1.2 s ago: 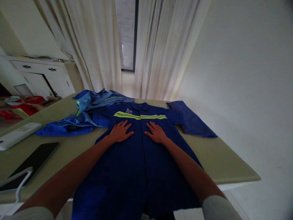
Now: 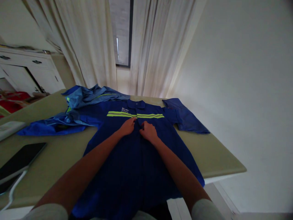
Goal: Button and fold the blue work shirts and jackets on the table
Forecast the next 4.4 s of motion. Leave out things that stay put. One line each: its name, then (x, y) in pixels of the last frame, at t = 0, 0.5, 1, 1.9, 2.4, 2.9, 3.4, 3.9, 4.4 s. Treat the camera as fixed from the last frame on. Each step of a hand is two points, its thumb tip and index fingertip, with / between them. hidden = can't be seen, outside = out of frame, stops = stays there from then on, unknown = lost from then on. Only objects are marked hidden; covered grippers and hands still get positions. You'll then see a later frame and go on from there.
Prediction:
left hand: (133, 123)/(137, 119) (138, 126)/(141, 126) (140, 126)/(140, 127) (143, 125)/(141, 126) (141, 130)/(141, 131) (142, 132)/(141, 137) (142, 131)/(141, 135) (145, 138)/(145, 139) (151, 148)/(141, 147)
right hand: (142, 131)/(141, 127) (145, 128)/(143, 128) (142, 130)/(141, 130) (140, 140)/(141, 137) (143, 140)/(143, 139) (143, 140)/(144, 138) (143, 139)/(142, 140) (147, 134)/(147, 135) (144, 167)/(143, 163)

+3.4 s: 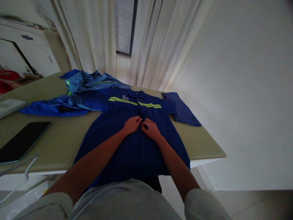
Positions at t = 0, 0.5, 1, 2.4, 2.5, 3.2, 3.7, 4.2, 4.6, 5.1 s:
left hand: (141, 119)/(140, 123) (144, 125)/(143, 126) (149, 133)/(140, 133) (149, 133)/(139, 135) (149, 132)/(140, 135) (142, 131)/(143, 123) (142, 137)/(145, 128) (140, 105)/(142, 108) (142, 104)/(141, 104) (143, 106)/(140, 108)
right hand: (142, 126)/(141, 127) (146, 121)/(146, 122) (142, 148)/(142, 145) (144, 142)/(146, 142) (146, 141)/(147, 141) (141, 147)/(141, 144) (140, 105)/(141, 102) (144, 103)/(145, 100) (146, 103)/(147, 98) (140, 104)/(140, 102)

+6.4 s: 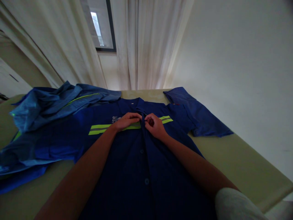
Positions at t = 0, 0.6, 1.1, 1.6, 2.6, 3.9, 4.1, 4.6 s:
navy work shirt with yellow reflective stripes: (144, 152) (144, 149) (142, 144) (142, 145) (142, 144) (142, 145) (142, 144) (143, 141)
left hand: (142, 120)/(142, 122) (141, 120)/(144, 116) (134, 118)/(136, 119) (138, 126)/(138, 125) (138, 125)/(138, 127) (137, 129)/(135, 128) (138, 127)/(137, 126) (138, 124)/(137, 123)
right hand: (145, 123)/(145, 121) (139, 123)/(145, 119) (145, 121)/(143, 120) (141, 124)/(141, 124) stops

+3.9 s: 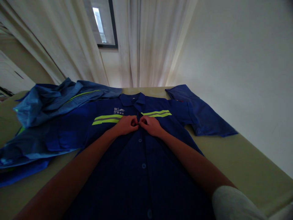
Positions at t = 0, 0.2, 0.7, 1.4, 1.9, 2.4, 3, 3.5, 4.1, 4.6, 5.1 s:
navy work shirt with yellow reflective stripes: (142, 142) (142, 142) (143, 139) (145, 153) (145, 155) stops
left hand: (137, 126)/(136, 126) (138, 125)/(137, 124) (139, 121)/(138, 121) (136, 133)/(139, 122) (142, 142)/(142, 139) (139, 142)/(141, 139) (140, 143)/(143, 139) (139, 142)/(141, 142) (140, 142)/(140, 140) (141, 143)/(141, 140) (141, 142)/(142, 139)
right hand: (140, 123)/(140, 123) (140, 122)/(140, 122) (141, 119)/(140, 121) (153, 135)/(146, 129) (151, 137)/(151, 134) (145, 141)/(142, 139) (146, 142)/(142, 139) (144, 141)/(143, 141) (144, 141)/(143, 140) (144, 138)/(143, 138) (149, 146)/(146, 143)

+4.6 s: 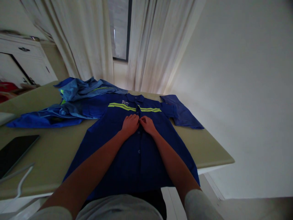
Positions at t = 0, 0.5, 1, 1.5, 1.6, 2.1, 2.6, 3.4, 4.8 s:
left hand: (138, 122)/(138, 121) (138, 122)/(139, 121) (139, 122)/(139, 123) (139, 136)/(139, 135) (139, 135)/(139, 135) (138, 133)/(139, 134) (138, 137)/(142, 131) (138, 135)/(141, 134) (138, 136)/(139, 136)
right hand: (140, 120)/(139, 121) (143, 125)/(141, 123) (146, 131)/(144, 130) (143, 133)/(142, 133) (142, 133)/(142, 133) (142, 136)/(142, 134) stops

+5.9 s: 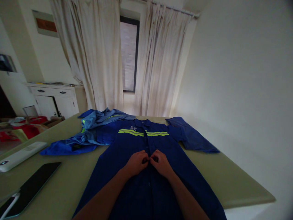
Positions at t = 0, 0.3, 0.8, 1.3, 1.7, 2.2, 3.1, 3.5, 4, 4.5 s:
navy work shirt with yellow reflective stripes: (149, 158) (149, 158) (149, 159) (149, 159) (149, 160) (149, 159) (149, 159) (149, 160) (149, 159) (148, 151)
left hand: (146, 162)/(147, 163) (146, 163)/(148, 162) (146, 162)/(147, 162) (146, 163)/(147, 161) (146, 163)/(146, 164) (146, 163)/(148, 161) (149, 158)/(148, 159) (147, 161)/(146, 159) (148, 161)/(147, 161) (149, 150)/(150, 145)
right hand: (151, 159)/(151, 161) (152, 161)/(151, 161) (150, 161)/(149, 161) (150, 161)/(150, 161) (150, 162)/(150, 161) (149, 160)/(150, 161) (150, 157)/(150, 157) (149, 158)/(148, 158) (150, 157)/(151, 157) (147, 168)/(148, 163)

